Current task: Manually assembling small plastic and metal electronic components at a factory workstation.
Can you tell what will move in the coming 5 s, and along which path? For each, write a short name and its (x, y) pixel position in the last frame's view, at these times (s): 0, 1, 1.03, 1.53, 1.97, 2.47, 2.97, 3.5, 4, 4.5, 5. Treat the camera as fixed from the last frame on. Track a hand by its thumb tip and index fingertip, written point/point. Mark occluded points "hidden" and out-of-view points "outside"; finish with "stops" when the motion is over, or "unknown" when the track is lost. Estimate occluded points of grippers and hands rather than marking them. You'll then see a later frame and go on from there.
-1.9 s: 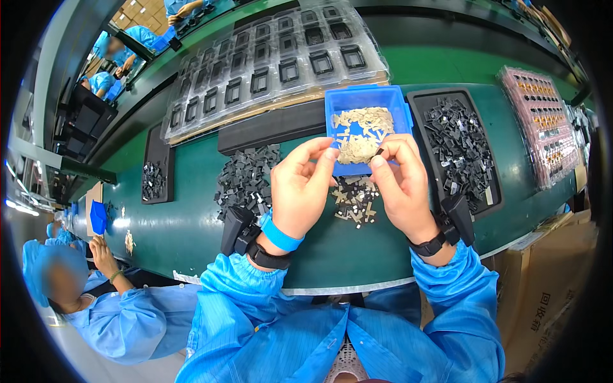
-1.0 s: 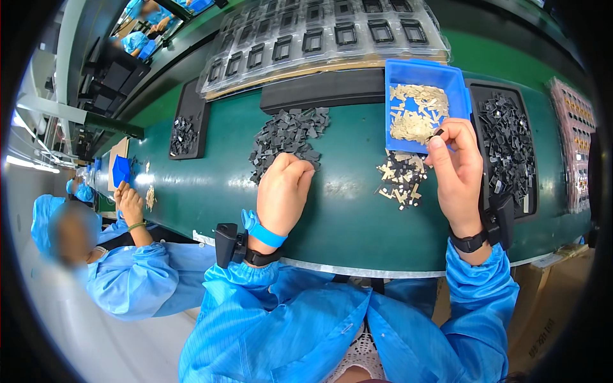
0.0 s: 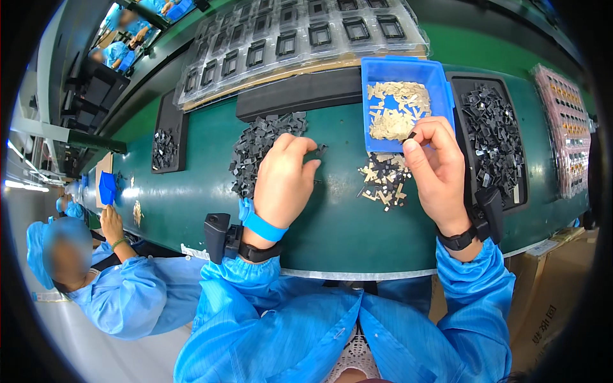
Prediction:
small black flex strip: (412, 136) (402, 136) (405, 134) (390, 162) hidden hidden hidden hidden hidden hidden hidden
small dark plastic housing: hidden (375, 173) (375, 174) (369, 162) stops
left hand: (312, 161)/(310, 150) (364, 180)/(367, 164) (364, 181)/(369, 167) (358, 174)/(359, 165) (361, 179)/(361, 168) (362, 181)/(361, 171) (363, 182)/(362, 173) (363, 182)/(362, 173) (362, 180)/(363, 172) (362, 182)/(363, 175) (359, 177)/(360, 170)
right hand: (408, 147)/(413, 147) (380, 183)/(394, 142) (381, 183)/(396, 141) (385, 173)/(393, 168) (386, 178)/(394, 175) (386, 179)/(394, 175) (385, 178)/(393, 174) (381, 181)/(392, 176) (382, 178)/(392, 178) (382, 179)/(392, 177) (387, 174)/(395, 169)

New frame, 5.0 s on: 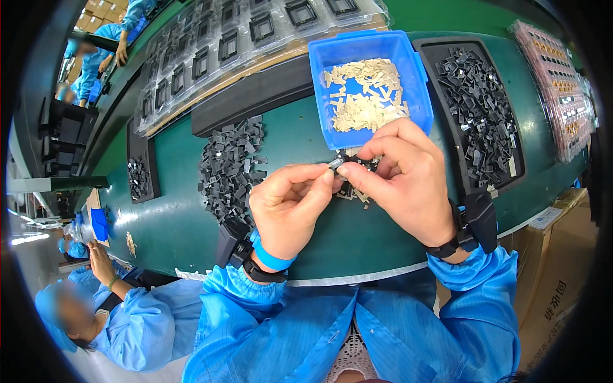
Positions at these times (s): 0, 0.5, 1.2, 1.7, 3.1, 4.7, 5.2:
small dark plastic housing: (335, 164) (342, 173) (336, 175) (337, 160) (343, 157) (222, 107) (218, 105)
left hand: (327, 179)/(326, 171) (330, 180)/(333, 170) (319, 179)/(328, 170) (323, 168)/(334, 163) (343, 192)/(335, 158) (221, 121)/(226, 109) (218, 119)/(224, 112)
right hand: (357, 171)/(366, 163) (351, 174)/(353, 177) (355, 177)/(349, 186) (346, 165)/(347, 176) (353, 169)/(353, 178) (375, 133)/(375, 153) (384, 137)/(381, 154)

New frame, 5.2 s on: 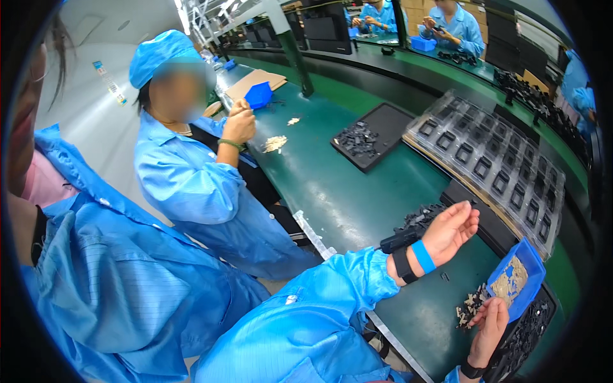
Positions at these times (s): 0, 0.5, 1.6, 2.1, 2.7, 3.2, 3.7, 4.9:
small dark plastic housing: (473, 203) (478, 222) hidden hidden hidden hidden hidden hidden
small black flex strip with amber adhesive side: hidden hidden hidden hidden (467, 305) (478, 295) hidden hidden
left hand: (466, 208)/(470, 209) (469, 225)/(473, 225) (477, 271)/(482, 264) (479, 270)/(484, 262) (474, 297)/(467, 306) (475, 295)/(473, 297) (478, 306)/(477, 303) (476, 305)/(475, 303)
right hand: (498, 302)/(488, 308) (485, 303)/(478, 307) (511, 325)/(516, 325) (455, 313)/(462, 307) (468, 311)/(473, 309) (472, 304)/(474, 304) (485, 309)/(486, 308) (488, 307)/(489, 306)

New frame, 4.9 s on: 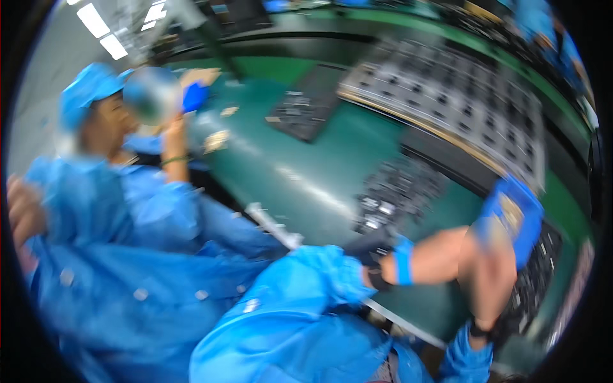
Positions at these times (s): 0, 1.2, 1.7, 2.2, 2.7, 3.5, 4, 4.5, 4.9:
small black flex strip with amber adhesive side: hidden (473, 251) (471, 267) (475, 275) (476, 274) (481, 269) (525, 236) (528, 242) (523, 234)
left hand: (473, 263)/(471, 260) (469, 245)/(466, 255) (470, 259)/(465, 271) (468, 275)/(472, 267) (469, 274)/(473, 268) (468, 266)/(468, 260) (494, 223)/(493, 217) (438, 206)/(438, 200) (423, 235)/(422, 225)
right hand: (487, 261)/(488, 260) (485, 256)/(491, 249) (471, 267)/(477, 262) (472, 269)/(479, 268) (471, 268)/(479, 268) (482, 264)/(488, 266) (519, 243)/(518, 242) (521, 247)/(519, 246) (518, 241)/(516, 240)

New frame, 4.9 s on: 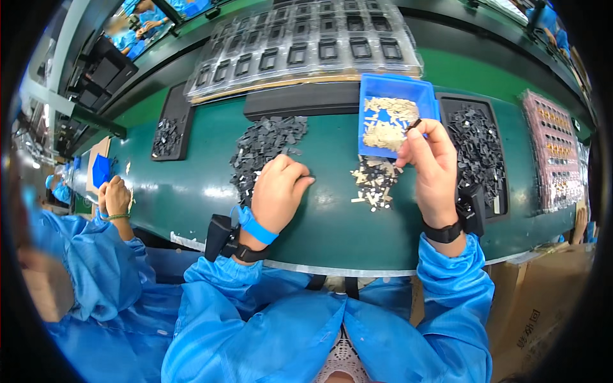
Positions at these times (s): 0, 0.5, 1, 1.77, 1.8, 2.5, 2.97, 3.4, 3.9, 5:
small black flex strip with amber adhesive side: (415, 124) (382, 152) hidden hidden hidden hidden hidden hidden hidden hidden
small dark plastic housing: hidden (357, 163) (361, 173) (382, 171) (384, 172) (380, 182) (387, 173) (374, 173) (358, 174) (359, 178)
left hand: (312, 183)/(305, 175) (354, 172)/(349, 153) (354, 189)/(349, 156) (353, 180)/(358, 164) (362, 179)/(366, 163) (372, 177)/(370, 141) (370, 175)/(374, 173) (342, 178)/(347, 170) (350, 181)/(353, 173) (348, 185)/(352, 177)
right hand: (412, 135)/(411, 134) (378, 168)/(385, 155) (366, 186)/(376, 163) (370, 186)/(381, 165) (381, 186)/(393, 166) (392, 187)/(395, 156) (401, 178)/(415, 139) (376, 182)/(378, 167) (373, 180)/(380, 180) (371, 183)/(378, 184)

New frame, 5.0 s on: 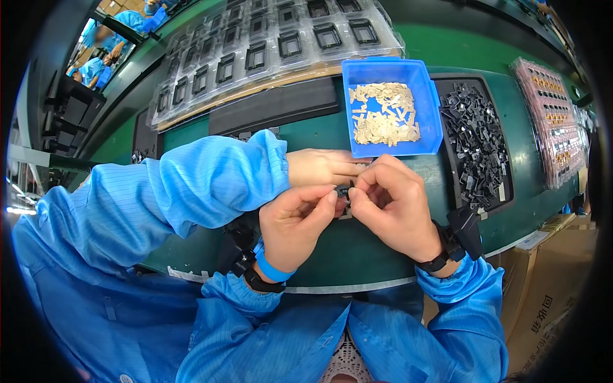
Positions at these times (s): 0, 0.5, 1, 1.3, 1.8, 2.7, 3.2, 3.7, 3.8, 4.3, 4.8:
left hand: (332, 201)/(334, 190) (330, 200)/(333, 191) (332, 201)/(334, 191) (333, 201)/(335, 192) (331, 201)/(333, 192) (334, 203)/(336, 192) (334, 203)/(336, 194) (326, 190)/(331, 184) (326, 190)/(330, 184) (333, 198)/(339, 187) (328, 199)/(338, 188)
right hand: (358, 195)/(365, 195) (358, 198)/(365, 196) (357, 197)/(364, 195) (356, 198)/(364, 194) (356, 199)/(364, 195) (353, 200)/(364, 196) (354, 196)/(365, 193) (360, 186)/(356, 186) (361, 184)/(354, 187) (353, 195)/(354, 198) (358, 195)/(351, 205)

